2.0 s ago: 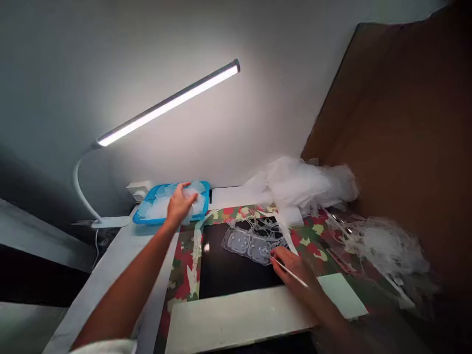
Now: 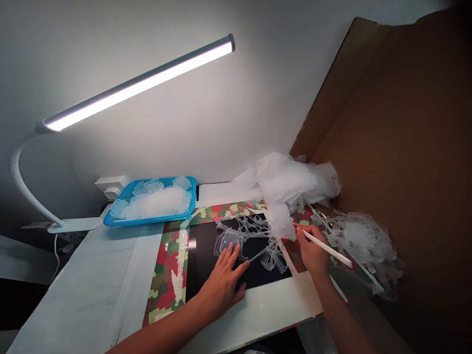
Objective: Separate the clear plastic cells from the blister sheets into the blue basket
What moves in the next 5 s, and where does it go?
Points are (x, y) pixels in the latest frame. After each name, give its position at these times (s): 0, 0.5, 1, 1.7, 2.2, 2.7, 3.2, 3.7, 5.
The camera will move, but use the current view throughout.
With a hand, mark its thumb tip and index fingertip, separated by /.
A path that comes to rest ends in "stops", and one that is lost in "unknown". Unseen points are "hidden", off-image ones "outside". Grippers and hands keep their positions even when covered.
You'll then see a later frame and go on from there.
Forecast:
white pen-like tool: (324, 247) (291, 244) (280, 235) (272, 249) (255, 261) (265, 255) (275, 283) (268, 251) outside
clear blister sheet remnant: (251, 241) (249, 241) (250, 240) (243, 235) (243, 235) (240, 233) (249, 240) (249, 240) (403, 196)
clear plastic cells: (232, 246) (251, 249) (252, 255) (219, 265) (194, 273) (196, 273) (227, 269) (235, 272) (170, 197)
left hand: (240, 285)/(250, 266) (258, 244)/(250, 240) (254, 249)/(249, 248) (228, 269)/(235, 258) (228, 271)/(233, 259) (227, 274)/(234, 260) (238, 246)/(239, 263) (241, 259)/(237, 269) (172, 186)/(166, 190)
right hand: (294, 229)/(295, 236) (262, 242)/(268, 249) (260, 239)/(263, 244) (251, 247)/(254, 252) (238, 257)/(239, 261) (250, 237)/(247, 240) (245, 266)/(246, 273) (241, 251)/(242, 258) (410, 185)/(414, 196)

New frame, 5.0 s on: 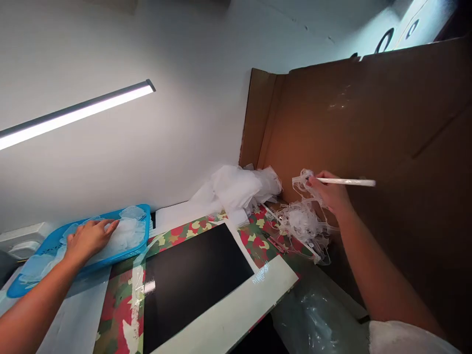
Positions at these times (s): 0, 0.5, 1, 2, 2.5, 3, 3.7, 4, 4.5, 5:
white pen-like tool: (345, 182) (260, 193) (261, 180) (216, 219) (259, 294) (264, 312) (256, 237) (249, 244) (247, 248) (266, 222)
full clear blister sheet: hidden hidden hidden (208, 274) (204, 278) (199, 277) (199, 283) stops
left hand: (120, 221)/(113, 227) (175, 215)/(177, 216) (210, 220)/(212, 212) (163, 312)/(159, 285) (168, 312)/(168, 273) (159, 322)/(162, 279) (223, 277)/(222, 256) (224, 282)/(226, 256) (225, 282)/(227, 257) (225, 269)/(225, 254)
right hand: (310, 178)/(315, 185) (254, 183)/(253, 180) (255, 166)/(254, 172) (202, 208)/(206, 210) (249, 272)/(255, 273) (250, 284)/(250, 288) (234, 238)/(230, 248) (229, 250)/(233, 254) (231, 251)/(235, 255) (245, 221)/(249, 227)

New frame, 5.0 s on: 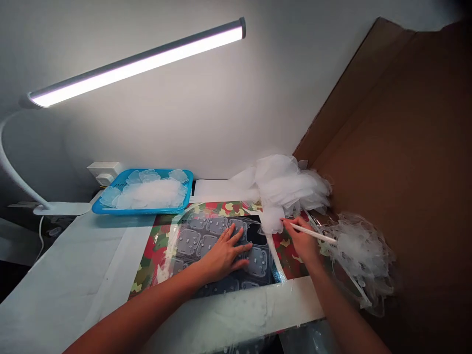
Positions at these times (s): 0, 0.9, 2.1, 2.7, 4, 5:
white pen-like tool: (313, 233) (285, 220) (284, 225) (271, 218) (237, 234) (251, 241)
full clear blister sheet: (221, 261) (221, 261) (221, 261) (226, 261) (218, 271) (215, 270)
clear plastic cells: (243, 236) (244, 234) hidden (238, 239) hidden (207, 232)
left hand: (251, 261)/(253, 246) (245, 239)/(251, 243) (225, 262)/(232, 245) (239, 232)/(238, 235) (210, 248)/(216, 235) (225, 221)/(220, 233)
right hand: (285, 222)/(287, 229) (268, 220)/(273, 226) (262, 218)/(262, 224) (248, 222)/(255, 228) (221, 234)/(223, 238) (228, 235)/(232, 242)

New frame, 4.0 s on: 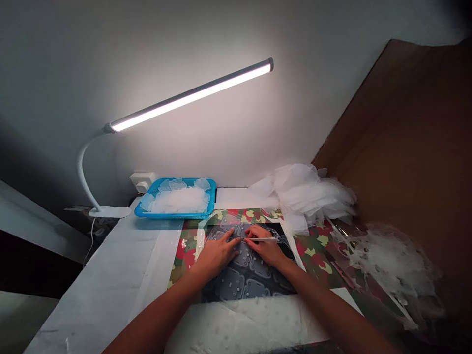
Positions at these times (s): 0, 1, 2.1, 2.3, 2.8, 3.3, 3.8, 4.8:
white pen-like tool: (261, 239) (278, 245) (293, 235) (287, 256) (260, 230) (243, 232) (245, 239) hidden
clear plastic cells: hidden (233, 234) (222, 221) (194, 192) hidden hidden hidden hidden
left hand: (235, 252)/(240, 239) (250, 225)/(244, 237) (222, 209)/(219, 212) (198, 176)/(190, 179) (231, 260)/(232, 244) (229, 259)/(231, 248) (229, 260)/(231, 248) (238, 237)/(233, 235)
right hand: (246, 238)/(248, 242) (256, 238)/(259, 245) (269, 229)/(271, 236) (266, 250)/(268, 257) (243, 233)/(247, 238) (229, 233)/(231, 237) (228, 235)/(230, 240) unknown

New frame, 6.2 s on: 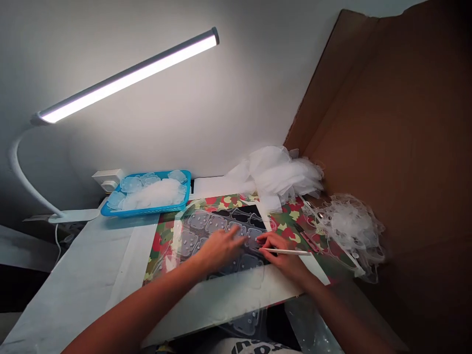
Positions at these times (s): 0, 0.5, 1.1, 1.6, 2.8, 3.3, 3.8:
white pen-like tool: (286, 252) (277, 254) (331, 239) (275, 261) (283, 221) (278, 223) (298, 218)
clear plastic cells: (255, 240) (255, 240) (255, 240) (255, 240) (259, 240) (256, 238) (240, 237)
left hand: (236, 244)/(243, 234) (243, 274)/(252, 253) (242, 274)/(252, 254) (241, 274)/(246, 252) (252, 234)/(252, 238) (253, 230)/(251, 236) (239, 219)/(238, 223)
right hand: (262, 247)/(267, 253) (256, 250)/(258, 255) (292, 225)/(293, 232) (255, 253)/(256, 258) (262, 225)/(266, 232) (260, 224)/(265, 230) (272, 215)/(273, 222)

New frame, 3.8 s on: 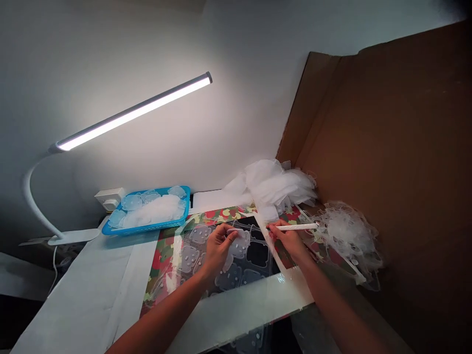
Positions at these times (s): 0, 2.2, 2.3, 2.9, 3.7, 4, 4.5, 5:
white pen-like tool: (295, 227) (325, 252) (323, 256) (303, 295) (295, 303) (297, 304) stops
clear plastic cells: (237, 246) (239, 267) (239, 267) (241, 261) (239, 259) stops
left hand: (238, 230)/(237, 235) (249, 247)/(243, 252) (250, 249)/(246, 254) (255, 253)/(253, 258) (257, 257)/(256, 260) stops
right hand: (270, 226)/(272, 233) (310, 232)/(305, 224) unknown

